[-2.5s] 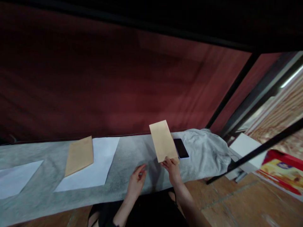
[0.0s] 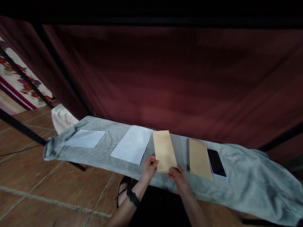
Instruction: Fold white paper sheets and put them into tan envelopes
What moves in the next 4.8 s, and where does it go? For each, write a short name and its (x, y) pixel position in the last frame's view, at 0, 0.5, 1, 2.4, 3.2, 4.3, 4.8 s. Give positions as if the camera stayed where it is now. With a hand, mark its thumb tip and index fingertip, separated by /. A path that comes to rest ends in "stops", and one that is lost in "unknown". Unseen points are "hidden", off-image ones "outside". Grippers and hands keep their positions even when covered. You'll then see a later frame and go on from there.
tan envelope: (164, 151) (119, 133) hidden (118, 137) stops
white paper sheet: (133, 144) (133, 144) (132, 143) (159, 151) (159, 150) (160, 158) (160, 157)
left hand: (159, 160)/(156, 162) (117, 141)/(114, 144) unknown
right hand: (170, 167)/(173, 167) (157, 160)/(157, 160) (137, 156)/(139, 159) (175, 169)/(172, 166) (174, 161)/(172, 158) (162, 146)/(162, 141) (171, 144)/(173, 139)

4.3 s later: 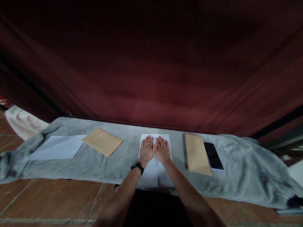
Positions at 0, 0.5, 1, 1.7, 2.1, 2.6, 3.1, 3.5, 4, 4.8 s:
white paper sheet: (155, 160) (156, 159) (156, 159) (155, 160) (154, 149) (154, 147) stops
left hand: (156, 145)/(154, 138) (147, 143)/(144, 137) (152, 158)/(152, 148) (137, 188)/(143, 177) (136, 158)/(138, 158) (142, 141)/(140, 134) (151, 150)/(151, 142) (147, 147)/(143, 140) stops
right hand: (157, 146)/(157, 139) (166, 143)/(169, 136) (157, 159)/(157, 150) (172, 173)/(172, 163) (180, 169)/(177, 161) (164, 160)/(164, 150) (154, 150)/(155, 143) (161, 147)/(163, 140) (157, 145)/(159, 139) (160, 144)/(163, 138)

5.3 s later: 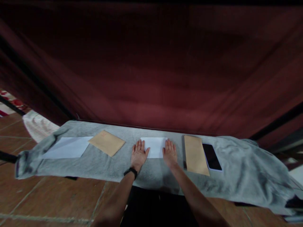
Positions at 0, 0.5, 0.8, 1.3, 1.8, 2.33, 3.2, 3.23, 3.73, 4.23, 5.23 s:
left hand: (148, 149)/(143, 142) (159, 150)/(158, 143) (152, 151)/(150, 144) (146, 152)/(144, 144) (147, 152)/(144, 144) (147, 151)/(144, 144) (160, 159)/(155, 149) (159, 159)/(154, 149) (151, 155)/(146, 147) (153, 147)/(151, 140) (143, 147)/(138, 140)
right hand: (163, 149)/(165, 142) (159, 157)/(159, 149) (159, 157)/(159, 149) (152, 148)/(153, 142) (162, 145)/(164, 139) (164, 151)/(166, 144) (162, 161)/(163, 152) (162, 161)/(164, 152) (161, 162)/(163, 152) (160, 156)/(160, 148) (157, 152)/(158, 143)

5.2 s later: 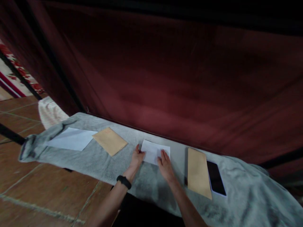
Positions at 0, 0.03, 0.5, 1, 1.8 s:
white paper sheet: (155, 153) (155, 152) (164, 150) (158, 167) (155, 165)
left hand: (146, 152)/(141, 143) (146, 151)/(141, 143) (150, 155)/(145, 148) (144, 167)/(142, 152) (160, 181)/(158, 167)
right hand: (158, 160)/(160, 151) (156, 161)/(158, 151) (173, 154)/(168, 147) (176, 190)/(167, 188) (163, 182)/(163, 170)

